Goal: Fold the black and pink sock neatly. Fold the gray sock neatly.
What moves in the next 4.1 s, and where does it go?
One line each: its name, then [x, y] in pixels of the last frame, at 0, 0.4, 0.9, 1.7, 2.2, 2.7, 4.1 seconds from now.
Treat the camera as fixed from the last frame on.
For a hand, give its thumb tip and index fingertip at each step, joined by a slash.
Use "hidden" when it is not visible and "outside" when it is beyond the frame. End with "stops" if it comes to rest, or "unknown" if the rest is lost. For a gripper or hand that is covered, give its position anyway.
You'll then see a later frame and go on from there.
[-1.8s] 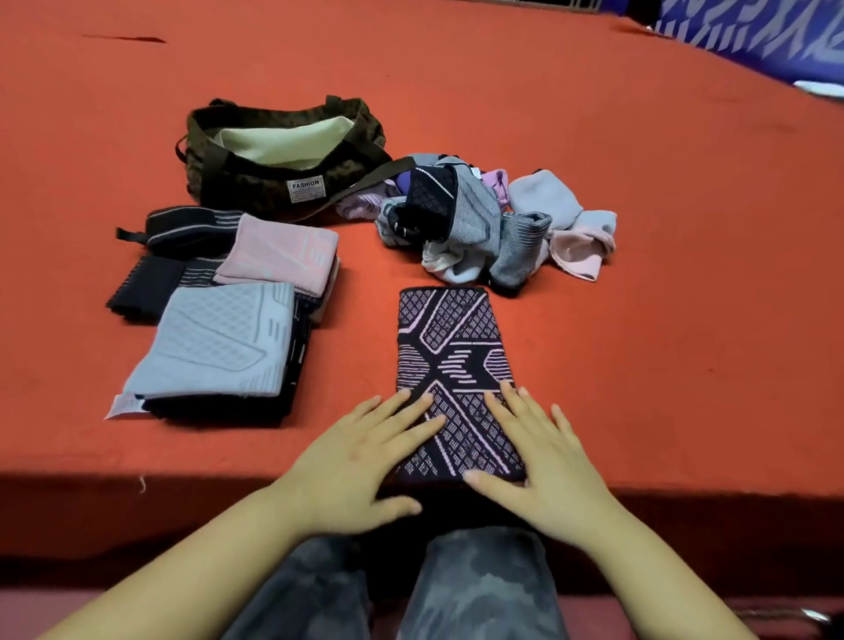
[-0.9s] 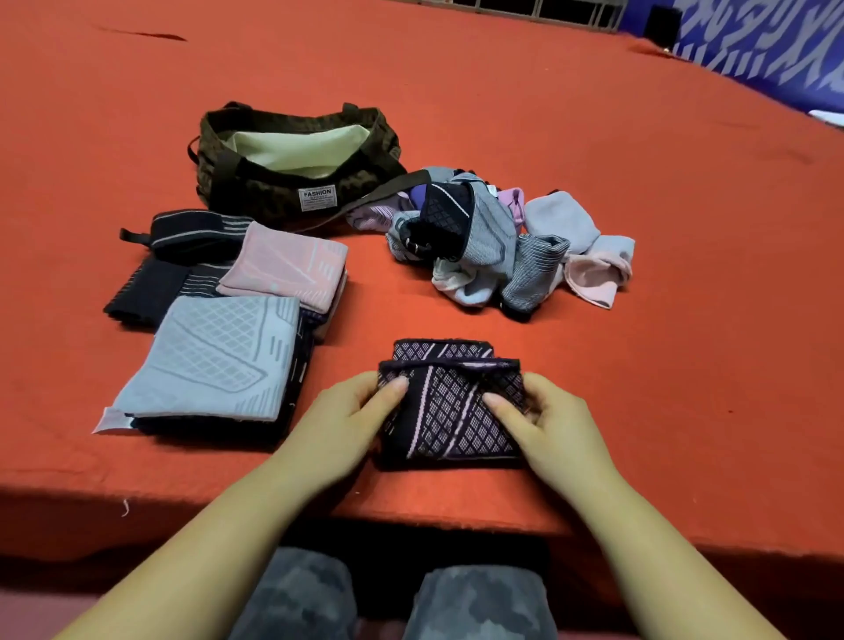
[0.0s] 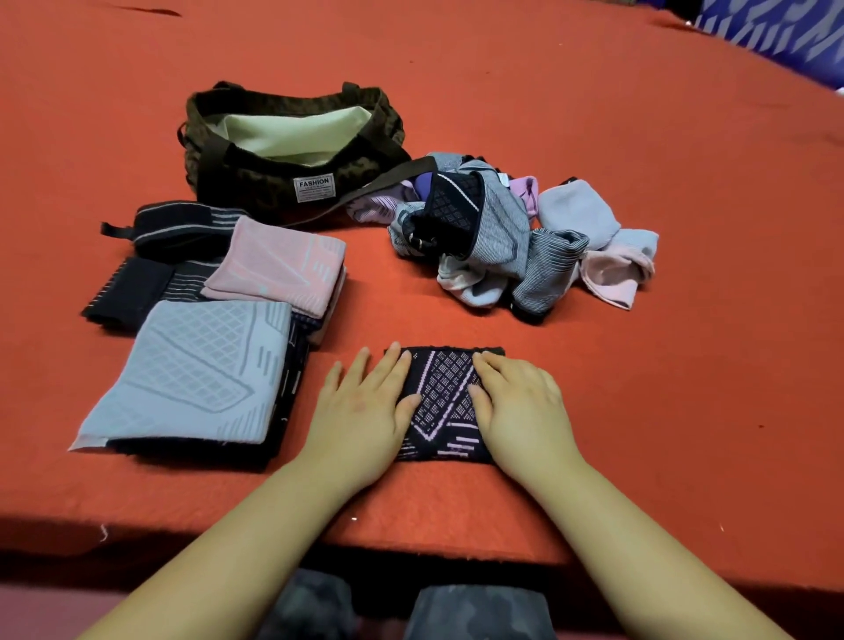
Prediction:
black and pink patterned sock: [446, 404] [467, 394] [429, 332] [297, 250] [298, 272] [266, 251] [266, 251]
black sock with white lines and gray lining: [475, 222] [475, 222] [475, 222] [475, 222] [475, 222] [475, 222] [476, 271]
left hand: [422, 394]/[409, 345] [434, 387]/[445, 314] [422, 258]/[426, 280] [252, 217]/[256, 171] [264, 261]/[257, 215] [375, 233]/[378, 183] [460, 220]/[486, 226]
right hand: [471, 385]/[473, 367] [483, 406]/[510, 384] [449, 318]/[460, 309] [296, 227]/[308, 199] [305, 260]/[317, 226] [393, 245]/[415, 195] [499, 234]/[509, 207]

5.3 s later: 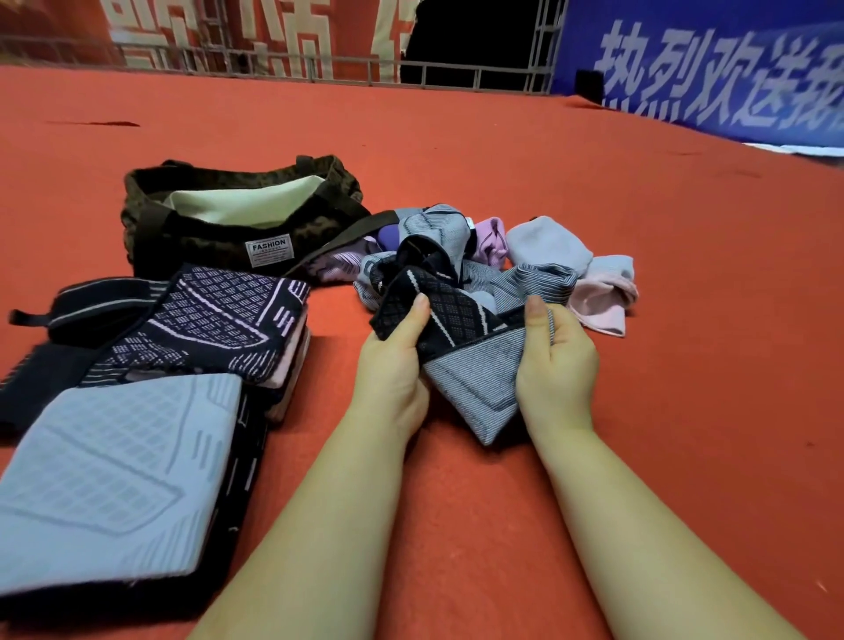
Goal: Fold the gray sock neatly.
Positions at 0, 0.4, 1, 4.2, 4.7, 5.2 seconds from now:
black sock with white lines and gray lining: [468, 346] [466, 327] [477, 316] [445, 306] [472, 420] [463, 587]
left hand: [433, 302]/[440, 291] [397, 286]/[404, 277] [405, 269]/[441, 260] [449, 275]/[456, 264] unknown
right hand: [536, 300]/[527, 336] [566, 285]/[538, 321] [576, 290]/[557, 330] [570, 287]/[548, 297] [566, 469]/[555, 408] [556, 622]/[564, 578]

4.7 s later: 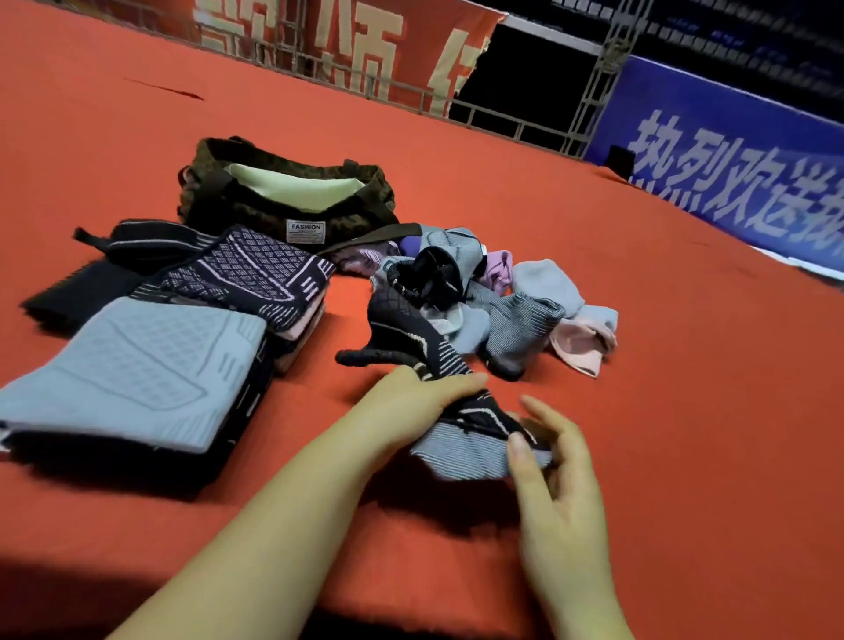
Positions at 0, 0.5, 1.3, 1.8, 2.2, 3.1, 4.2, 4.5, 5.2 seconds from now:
black sock with white lines and gray lining: [448, 393] [419, 474] [502, 542] [429, 475] [405, 462] [430, 585] [444, 477] [442, 478] [436, 467]
right hand: [514, 444]/[517, 401] [479, 531]/[492, 495] [531, 436]/[528, 452] [608, 440]/[593, 443] [532, 399]/[500, 383] [473, 432]/[417, 450] [403, 477]/[424, 418] [492, 489]/[551, 448] [495, 446]/[532, 398]

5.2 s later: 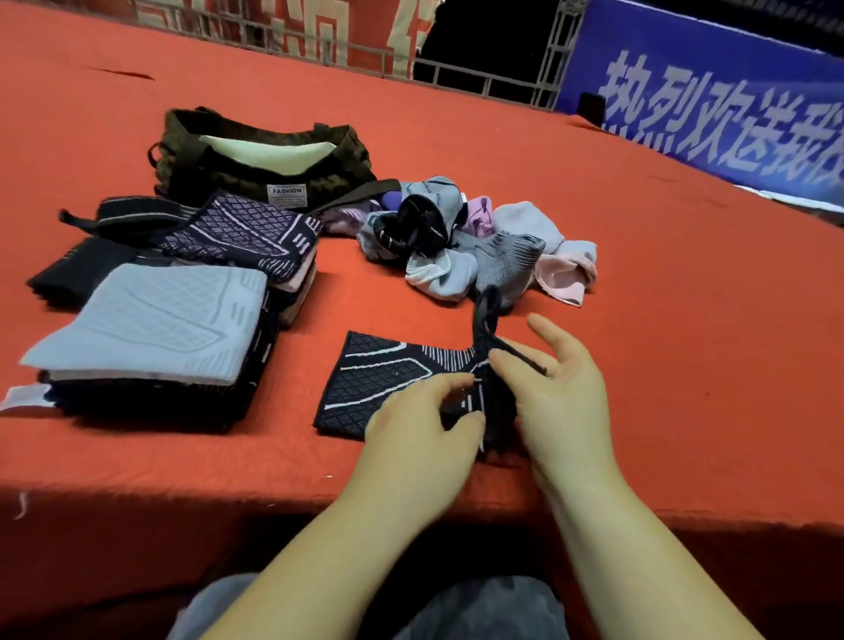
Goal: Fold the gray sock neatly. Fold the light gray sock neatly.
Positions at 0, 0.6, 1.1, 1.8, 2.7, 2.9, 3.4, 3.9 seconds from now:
black sock with white lines and gray lining: [442, 383] [377, 382] [394, 377] [195, 277] [203, 322] [216, 317] [180, 324] [180, 324]
left hand: [483, 410]/[485, 369] [326, 408]/[359, 384] [337, 396]/[345, 369] [93, 288]/[121, 240] [159, 327]/[170, 280] [188, 303]/[189, 262] [448, 359]/[435, 317] [429, 285]/[413, 252]
right hand: [492, 355]/[521, 311] [380, 368]/[371, 333] [406, 391]/[426, 349] [219, 295]/[220, 240] [188, 338]/[216, 288] [229, 323]/[253, 275] [455, 368]/[484, 327] [438, 301]/[454, 272]

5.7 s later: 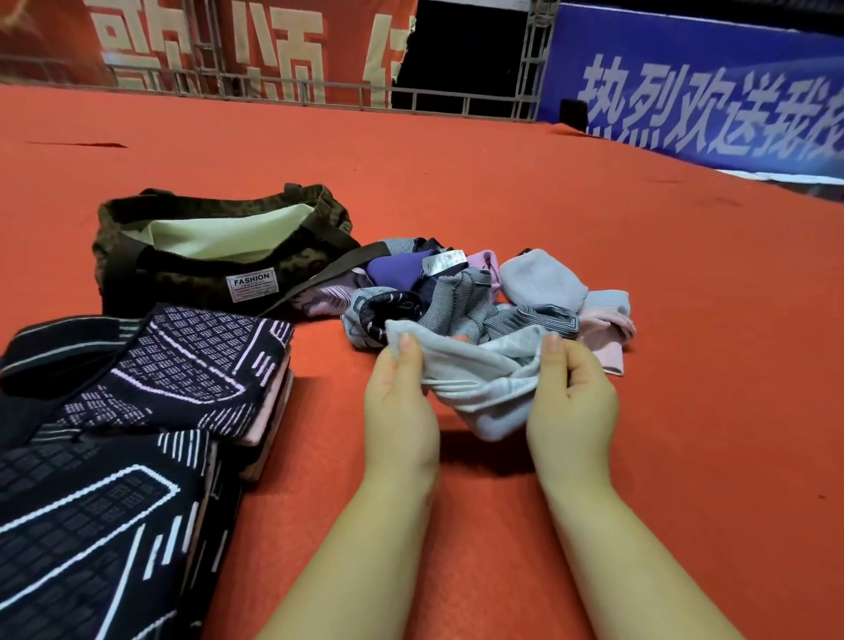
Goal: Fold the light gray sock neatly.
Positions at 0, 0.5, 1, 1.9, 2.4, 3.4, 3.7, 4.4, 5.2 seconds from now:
light gray patterned sock: [477, 376] [493, 373] [509, 369] [489, 373] [520, 515] outside outside outside outside

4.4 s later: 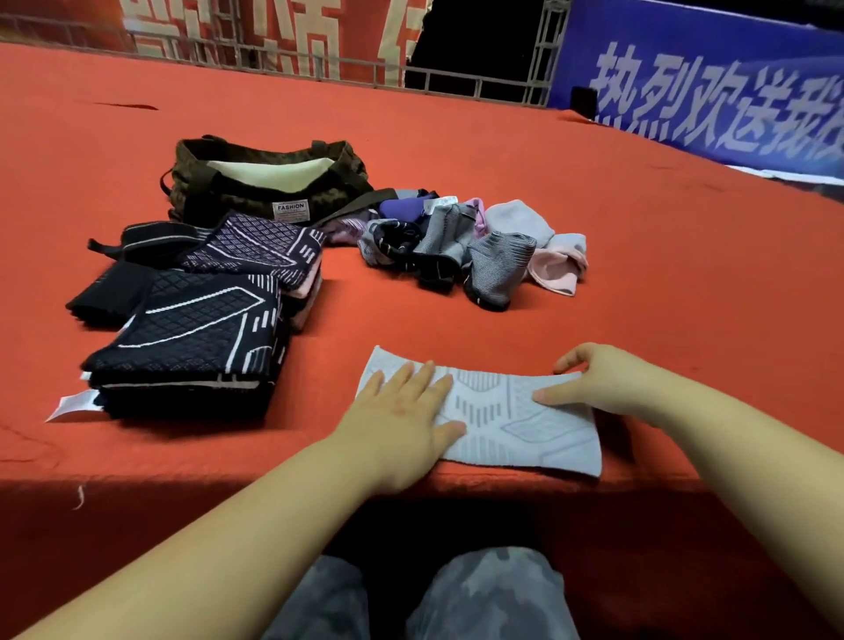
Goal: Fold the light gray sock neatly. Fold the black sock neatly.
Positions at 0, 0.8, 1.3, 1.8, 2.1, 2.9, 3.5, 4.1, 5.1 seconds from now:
light gray patterned sock: [481, 413] [466, 415] [438, 389] [409, 398] [414, 402] [372, 267] [264, 250] [246, 232] [246, 232]
left hand: [459, 419]/[450, 366] [479, 397]/[450, 376] [401, 368]/[416, 348] [370, 396]/[379, 349] [357, 383]/[379, 373] [317, 253]/[339, 220] [229, 242]/[245, 234] [331, 235]/[345, 231] [469, 268]/[470, 269]
right hand: [531, 399]/[552, 381] [505, 379]/[487, 348] [476, 396]/[475, 365] [401, 450]/[403, 382] [436, 413]/[453, 366] [404, 296]/[391, 268] [287, 256]/[275, 229] [364, 289]/[373, 255] [537, 251]/[542, 265]

